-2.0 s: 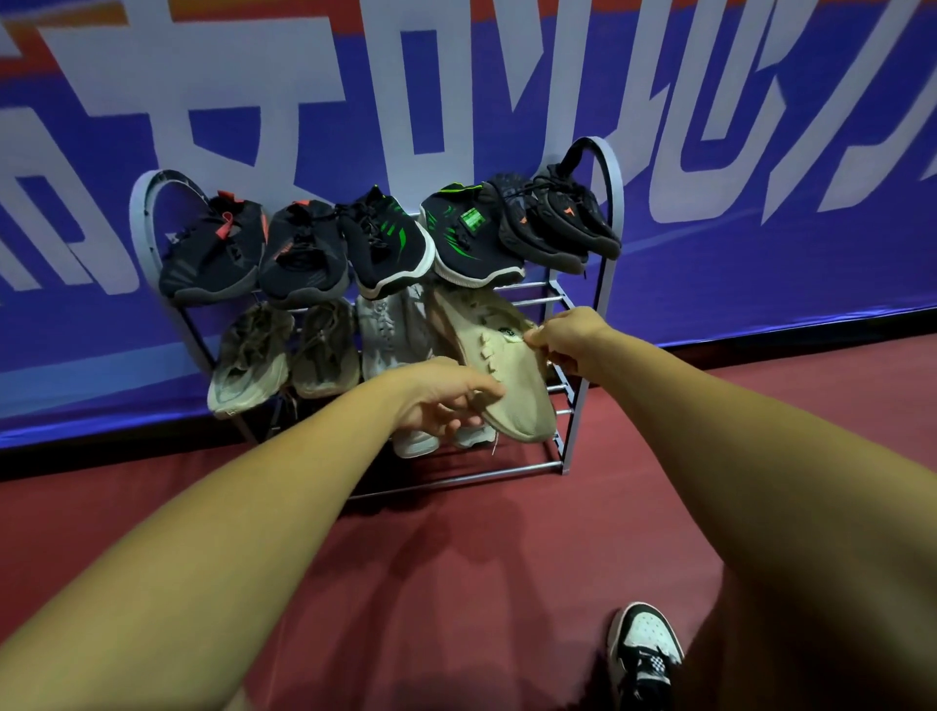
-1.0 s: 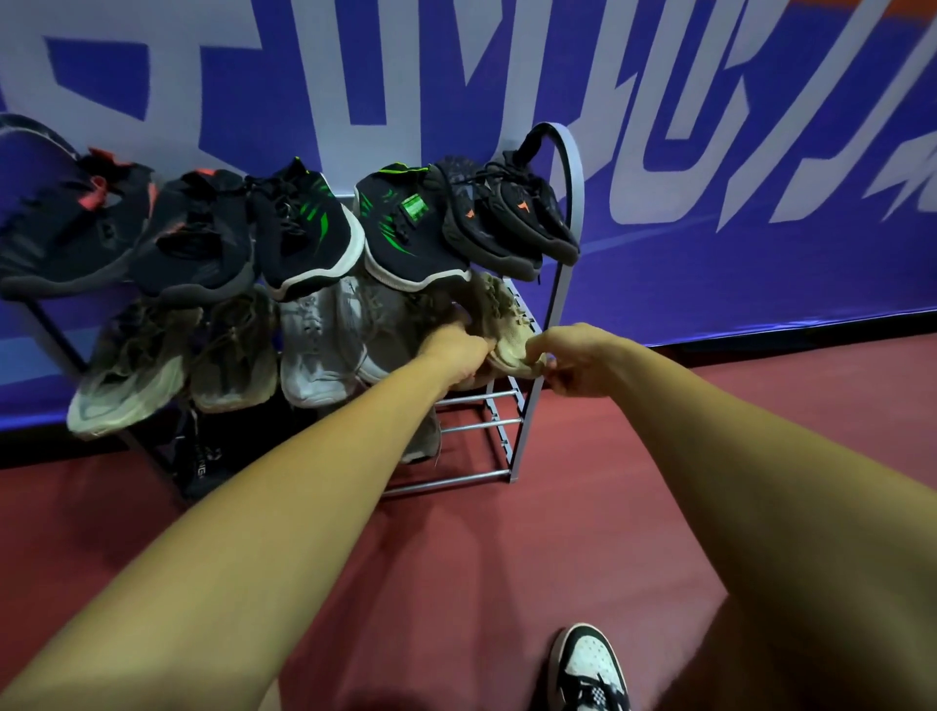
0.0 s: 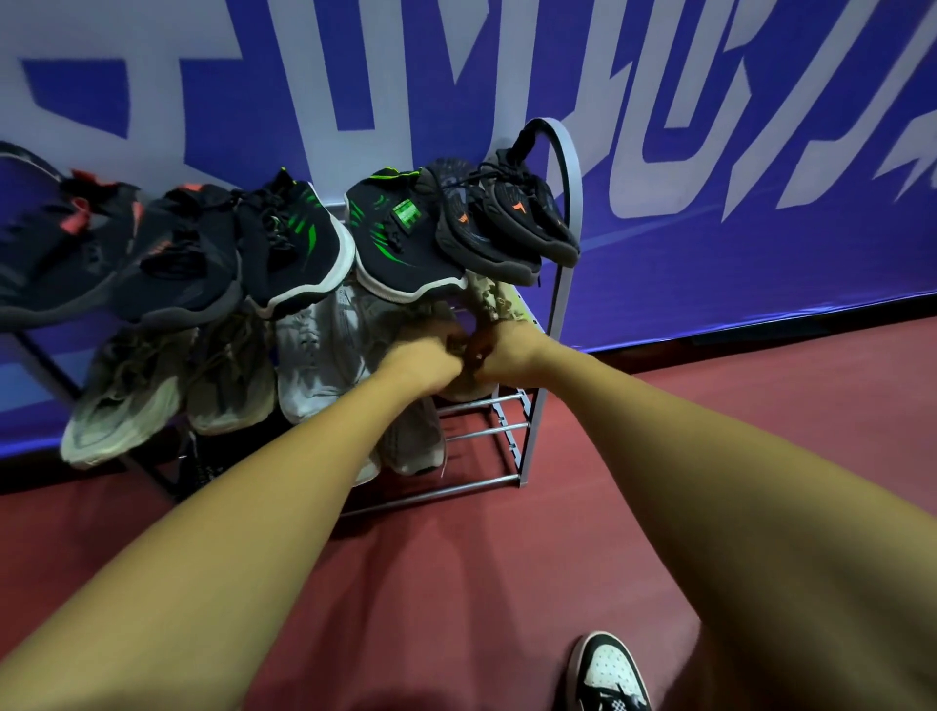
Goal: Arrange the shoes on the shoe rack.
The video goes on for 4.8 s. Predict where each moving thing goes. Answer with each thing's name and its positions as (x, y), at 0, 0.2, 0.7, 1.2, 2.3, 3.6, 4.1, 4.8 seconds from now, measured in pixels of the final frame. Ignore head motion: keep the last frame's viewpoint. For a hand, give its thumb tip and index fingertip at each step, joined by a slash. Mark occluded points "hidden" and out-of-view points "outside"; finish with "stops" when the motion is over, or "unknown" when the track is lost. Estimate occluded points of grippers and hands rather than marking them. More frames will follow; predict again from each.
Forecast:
beige knit sneaker: (454, 344) (442, 346) (445, 334) (430, 338) stops
black sneaker with white mesh pattern: (205, 457) (205, 457) (205, 457) (205, 457) hidden (190, 499) (226, 530) (309, 557)
left hand: (461, 361)/(469, 346) (418, 377)/(418, 358) (394, 379)/(396, 358) (391, 396)/(396, 381) (224, 501)/(246, 468) (179, 535)/(184, 496) (178, 525)/(197, 527) (297, 524)/(295, 500)
right hand: (467, 373)/(474, 363) (459, 408)/(463, 385) (467, 372)/(479, 360) (447, 377)/(462, 371) (291, 461)/(295, 468) (194, 491)/(196, 489) (249, 489)/(239, 491) (305, 480)/(297, 478)

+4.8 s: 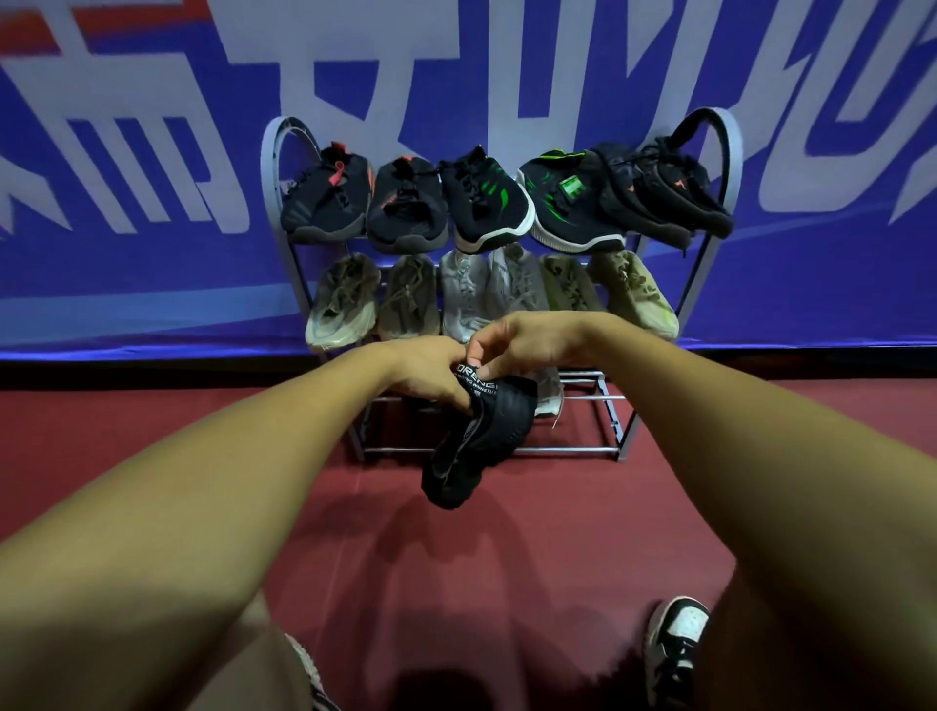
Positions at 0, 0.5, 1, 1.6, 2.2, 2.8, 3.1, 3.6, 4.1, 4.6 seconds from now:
black sneaker with white mesh pattern: (477, 432) (434, 441) (450, 460) (447, 480) (415, 431) (374, 391) (373, 388) (364, 389) (367, 386) (365, 376)
left hand: (470, 409)/(467, 393) (462, 387)/(452, 390) (450, 445)/(432, 431) (438, 443)/(432, 451) (401, 398)/(395, 417) (356, 402)/(355, 390) (348, 418)/(351, 404) (341, 425)/(348, 409) (358, 418)/(365, 400) (381, 417)/(382, 406)
right hand: (480, 377)/(475, 374) (464, 383)/(492, 377) (494, 383)/(480, 371) (463, 418)/(467, 433) (437, 444)/(431, 437) (397, 405)/(398, 384) (388, 403)/(399, 402) (375, 414)/(386, 397) (374, 406)/(402, 378) (421, 414)/(419, 400)

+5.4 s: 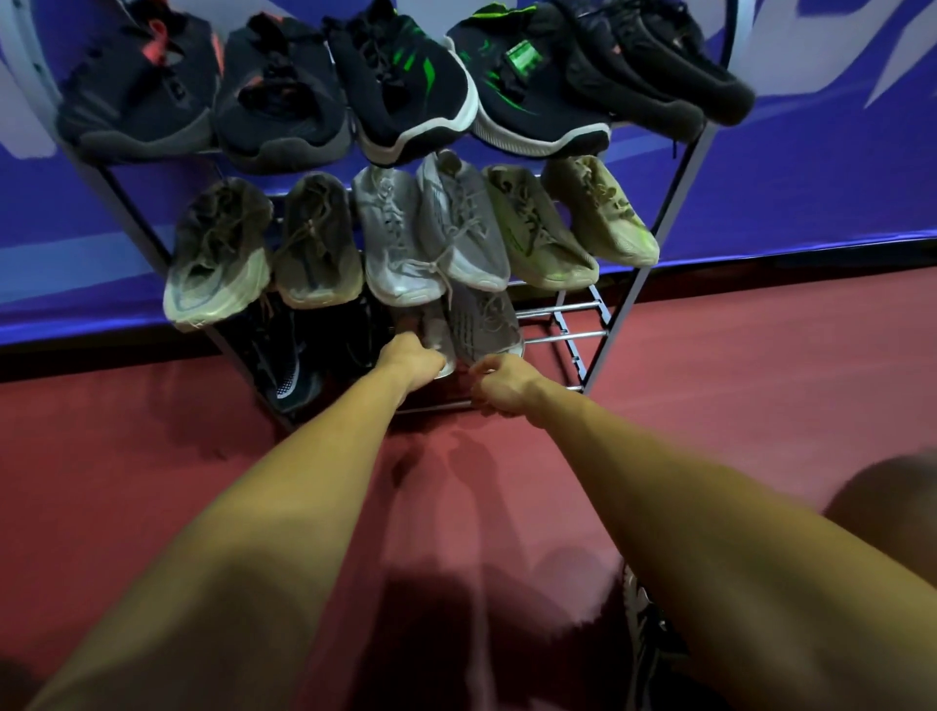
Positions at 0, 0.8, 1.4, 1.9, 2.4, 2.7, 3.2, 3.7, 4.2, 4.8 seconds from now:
white knit sneaker: (429, 334) (439, 387) (444, 439) (462, 466) (444, 421) (444, 389) (437, 373) (422, 360) (433, 340) (435, 335)
white knit sneaker: (486, 324) (486, 324) (486, 324) (486, 324) (486, 324) (486, 324) (486, 324) (486, 324) (496, 325) (517, 330)
left hand: (441, 358)/(423, 352) (449, 417)/(453, 403) (403, 433)/(426, 388) (400, 411)/(426, 399) (377, 399)/(395, 381) (388, 394)/(394, 389) (406, 365)/(397, 370) (427, 395)/(413, 403) (437, 382)/(428, 379) (447, 383)/(434, 369)
right hand: (484, 396)/(466, 390) (463, 359)/(467, 396) (485, 446)/(500, 454) (502, 448)/(497, 443) (485, 378)/(516, 359) (450, 407)/(475, 425) (456, 409)/(459, 400) (444, 378)/(439, 380) (482, 350)/(473, 368) (509, 369)/(514, 365)

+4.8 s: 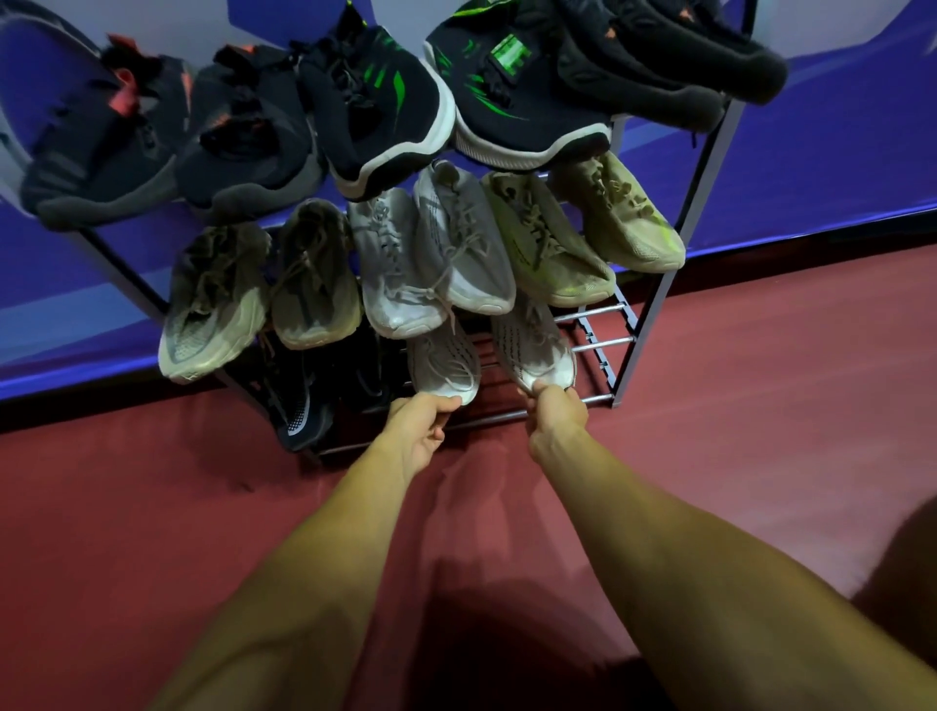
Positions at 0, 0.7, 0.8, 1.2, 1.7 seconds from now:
left hand: (461, 408)/(446, 394) (456, 399)/(443, 402) (428, 395)/(423, 416) (387, 405)/(390, 402) (391, 423)/(400, 417)
right hand: (527, 388)/(532, 384) (502, 388)/(497, 394) (484, 394)/(484, 408) (458, 406)/(455, 405) (457, 412)/(452, 418)

